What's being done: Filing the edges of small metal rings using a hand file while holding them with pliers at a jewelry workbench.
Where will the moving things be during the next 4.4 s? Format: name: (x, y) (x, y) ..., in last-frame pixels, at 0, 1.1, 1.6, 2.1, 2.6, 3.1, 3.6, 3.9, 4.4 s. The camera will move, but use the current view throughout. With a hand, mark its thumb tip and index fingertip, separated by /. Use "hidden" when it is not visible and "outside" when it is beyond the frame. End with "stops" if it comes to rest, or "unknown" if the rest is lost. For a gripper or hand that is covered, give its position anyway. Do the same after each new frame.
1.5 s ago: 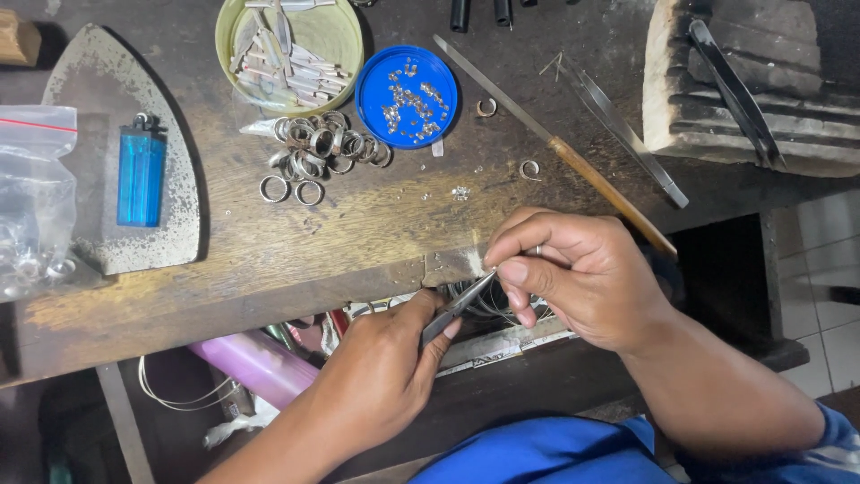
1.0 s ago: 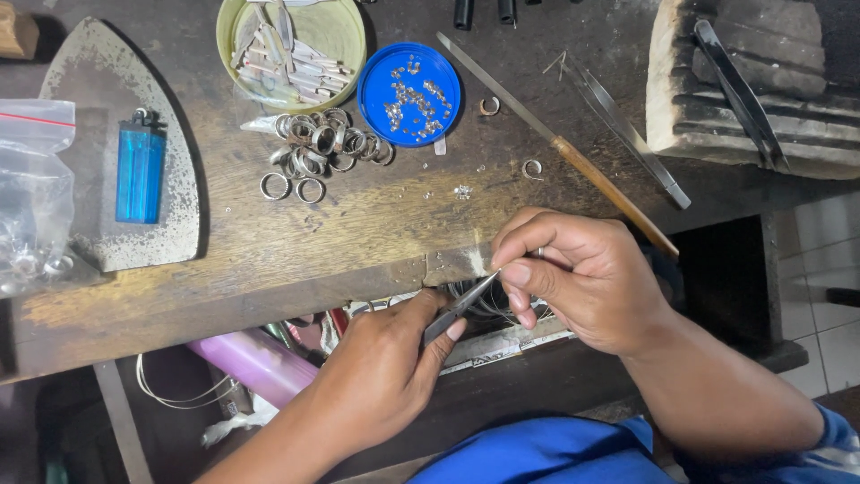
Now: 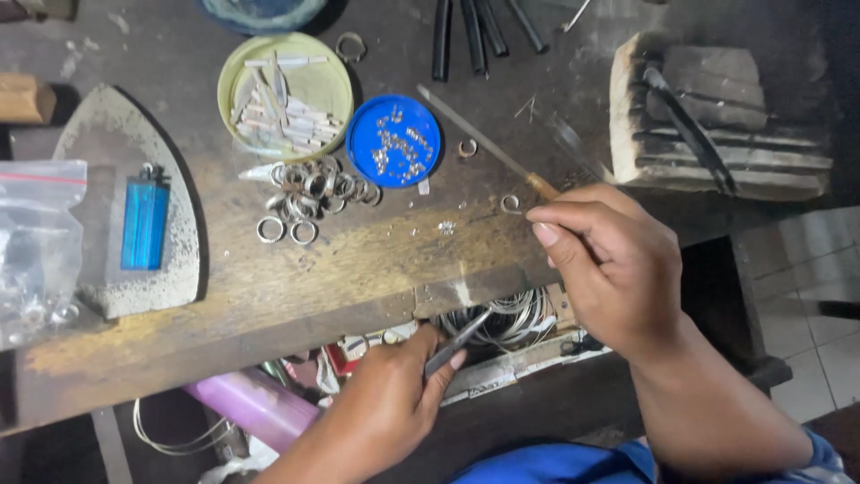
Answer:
metal hand file with wooden handle: (529, 177) (557, 351) (555, 385) (539, 384) (546, 362) (527, 365) (522, 360) (508, 344) (504, 309)
needle-nose pliers: (447, 352) (441, 350) (446, 350) (447, 347) (447, 347) (447, 347) (445, 349) (445, 347) (458, 370)
tiny silver ring: (490, 311) (472, 309) (476, 310) (479, 310) (479, 308) (480, 309) (479, 309) (478, 309) (510, 335)
left hand: (458, 359)/(437, 369) (450, 354)/(438, 356) (453, 354)/(441, 357) (451, 354)/(436, 356) (449, 355)/(438, 351) (446, 358)/(434, 357) (447, 358)/(435, 357) (446, 357)/(438, 353) (457, 383)/(449, 375)
right hand: (540, 223)/(534, 217) (579, 376)/(552, 332) (583, 404)/(550, 363) (564, 403)/(536, 362) (572, 381)/(547, 340) (551, 381)/(526, 343) (547, 376)/(519, 339) (530, 358)/(503, 321) (494, 346)/(491, 295)

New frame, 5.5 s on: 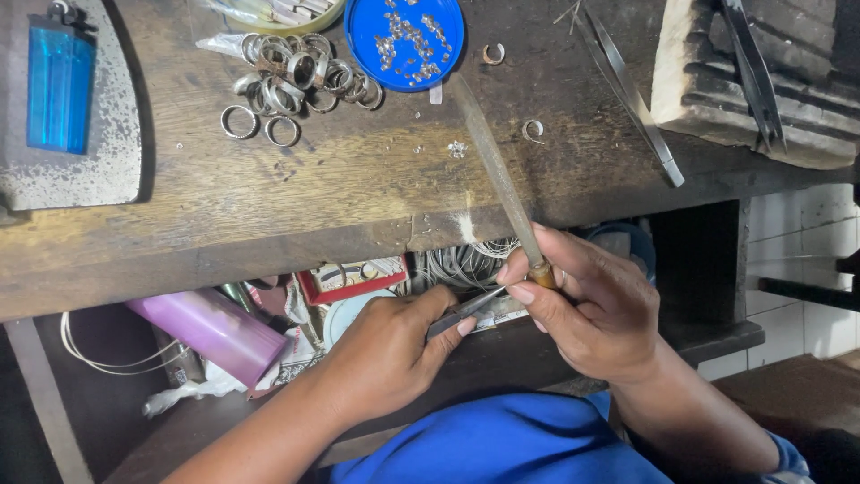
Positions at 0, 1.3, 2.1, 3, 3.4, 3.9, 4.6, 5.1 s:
metal hand file with wooden handle: (532, 250) (515, 305) (512, 300) (531, 323) (514, 240) (516, 257) stops
needle-nose pliers: (454, 317) (436, 286) (435, 287) (435, 287) (433, 308) (444, 323) stops
tiny silver ring: (507, 286) (472, 248) (473, 246) (474, 247) (495, 275) (501, 298) stops
left hand: (467, 326)/(444, 327) (448, 293)/(428, 312) (449, 294)/(436, 305) (446, 293)/(436, 291) (450, 319)/(430, 330) (460, 337)/(437, 339) stops
right hand: (518, 281)/(534, 231) (532, 323)/(511, 282) (526, 311)/(498, 273) (548, 339)/(527, 298) (502, 280)/(498, 236) (499, 298)/(501, 245) (501, 302)/(513, 242) (503, 310)/(522, 239)

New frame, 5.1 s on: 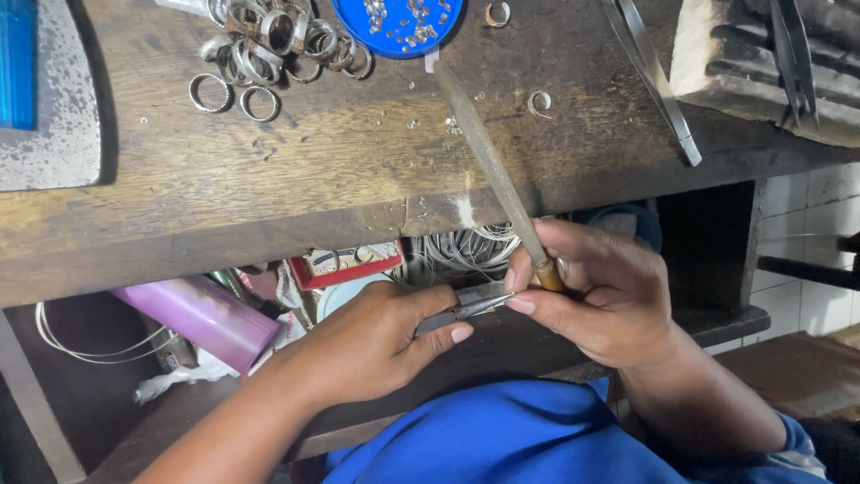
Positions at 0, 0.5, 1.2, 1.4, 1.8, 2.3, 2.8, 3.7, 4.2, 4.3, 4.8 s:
metal hand file with wooden handle: (532, 245) (535, 248) (533, 247) (533, 247) (534, 246) (535, 246) (530, 244) (520, 301) (519, 303) (530, 321) (545, 238)
needle-nose pliers: (450, 316) (452, 319) (453, 317) (452, 316) (452, 315) (452, 314) (449, 309) (439, 276) (439, 275) (440, 274) (444, 297)
tiny silver ring: (512, 294) (514, 296) (513, 293) (513, 292) (514, 291) (514, 288) (508, 284) (472, 228) (474, 226) (475, 226) (499, 267)
left hand: (465, 334)/(446, 327) (466, 335)/(446, 331) (467, 335)/(448, 322) (465, 332)/(449, 321) (465, 332)/(450, 317) (465, 329)/(454, 316) (464, 323)/(443, 322) (456, 281)/(449, 294) (454, 280)/(445, 298) (455, 281)/(451, 296) (460, 311)/(438, 321)
right hand: (512, 302)/(536, 226) (519, 305)/(544, 231) (516, 300)/(540, 226) (517, 299)/(537, 226) (517, 297)/(539, 226) (516, 295)/(542, 221) (510, 285)/(523, 228) (536, 321)/(514, 270) (535, 322)/(516, 273) (545, 339)/(526, 293) (531, 284)/(530, 224)

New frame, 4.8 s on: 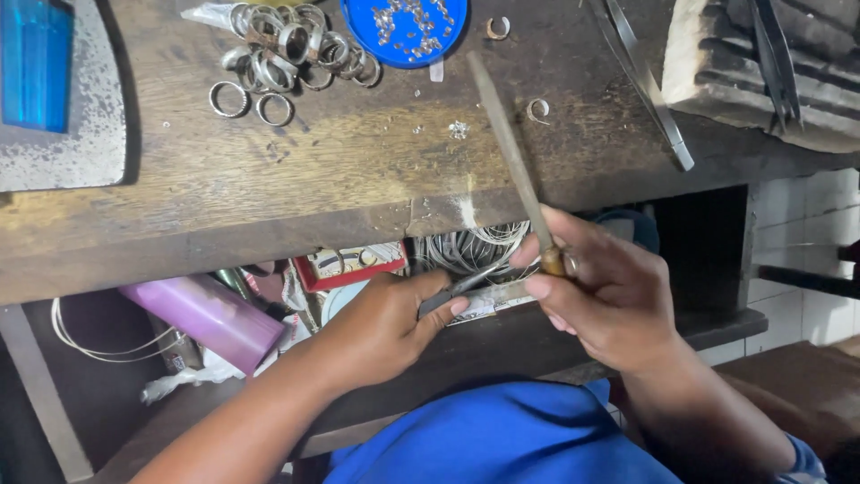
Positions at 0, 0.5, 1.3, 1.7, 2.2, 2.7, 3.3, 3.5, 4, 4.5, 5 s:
metal hand file with wooden handle: (543, 234) (528, 262) (531, 257) (544, 278) (527, 286) (523, 279) (548, 276) (546, 312) (542, 313) (541, 309) (527, 246)
needle-nose pliers: (446, 294) (451, 316) (452, 313) (430, 267) (431, 268) (434, 268) (433, 267) (435, 267) (435, 270) (434, 269) (438, 289)
tiny silver ring: (499, 265) (510, 300) (510, 295) (472, 232) (474, 233) (477, 232) (475, 233) (477, 234) (477, 236) (477, 234) (506, 269)
left hand: (461, 307)/(440, 317) (466, 332)/(448, 324) (468, 331)/(452, 318) (445, 277)/(418, 292) (442, 274)/(428, 280) (442, 273)/(423, 283) (442, 274)/(422, 282) (441, 275)/(425, 279) (444, 278)/(429, 277) (442, 277)/(424, 280) (424, 303)/(420, 281)
right hand: (530, 278)/(528, 221) (509, 305)/(531, 240) (508, 299)/(529, 239) (558, 298)/(545, 246) (544, 303)/(519, 259) (539, 292)/(517, 252) (566, 291)/(548, 247) (566, 328)/(543, 285) (559, 330)/(537, 288) (557, 326)/(535, 283) (508, 276)/(518, 218)

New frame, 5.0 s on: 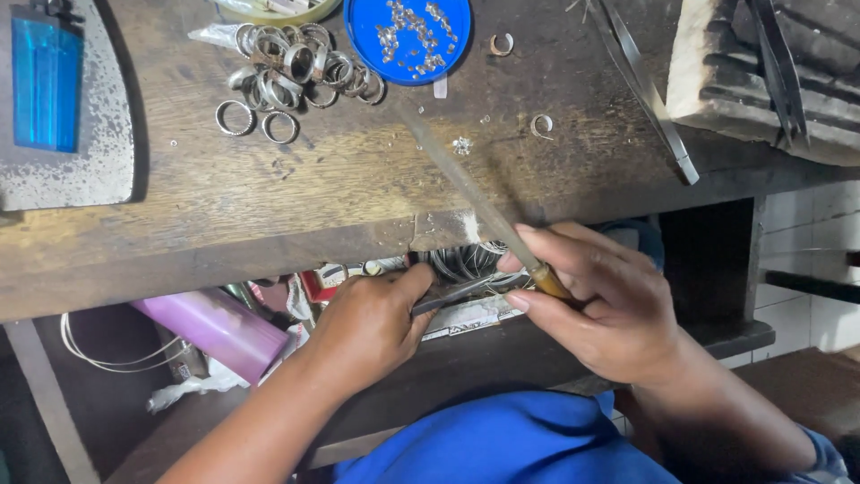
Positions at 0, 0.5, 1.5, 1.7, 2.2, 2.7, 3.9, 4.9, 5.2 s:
metal hand file with wooden handle: (529, 261) (585, 175) (566, 92) (550, 94) (520, 83) (546, 71) (610, 44) (414, 110) (436, 109)
needle-nose pliers: (441, 300) (447, 324) (335, 273) (385, 292) (398, 298) (396, 300) (402, 305) stops
tiny silver ring: (508, 281) (555, 232) (526, 146) (512, 149) (477, 135) hidden hidden hidden hidden
left hand: (426, 314)/(422, 291) (464, 333)/(450, 320) (381, 280)/(376, 295) (408, 291)/(392, 300) (404, 307)/(395, 287) (403, 308)/(395, 283) (403, 315)/(395, 285) (396, 326)/(390, 286) (395, 325)/(393, 284)
right hand: (509, 290)/(520, 234) (564, 235)/(578, 133) (536, 146)/(551, 57) (521, 153)/(552, 52) (498, 139)/(523, 43) (520, 134)/(557, 40) (592, 96)/(621, 9) (446, 108)/(426, 95) (443, 129)/(443, 98)

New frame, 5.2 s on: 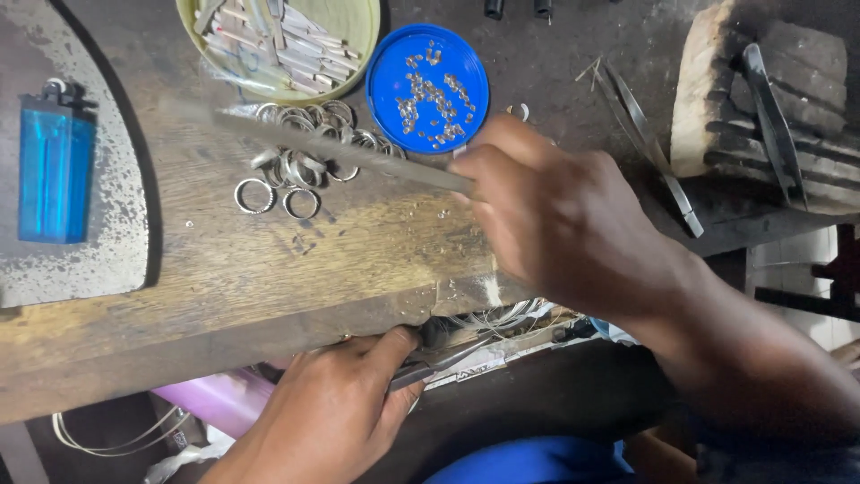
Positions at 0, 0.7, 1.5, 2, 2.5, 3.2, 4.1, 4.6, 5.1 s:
metal hand file with wooden handle: (460, 184) (579, 274) (562, 279) (578, 279) (593, 296) (593, 302) (608, 306) (610, 313) (626, 322)
needle-nose pliers: (421, 372) (443, 379) (440, 376) (442, 378) (447, 383) (446, 385) (445, 390) stops
tiny silver ring: hidden (531, 328) (506, 334) (505, 333) (511, 341) (511, 345) (513, 348) (515, 354) (515, 359)
left hand: (413, 392)/(409, 347) (458, 391)/(449, 355) (440, 389)/(433, 351) (442, 390)/(427, 369) (458, 398)/(435, 399) (462, 402)/(444, 387) (461, 405)/(440, 397) (461, 407)/(441, 394) (461, 409)/(431, 406)
right hand: (465, 202)/(467, 176) (539, 323)/(530, 338) (524, 330)/(515, 341) (521, 338)/(513, 325) (515, 353)/(514, 344) (521, 347)/(515, 343) (523, 352)/(515, 343) (524, 358)/(518, 350) (518, 360)/(522, 354)

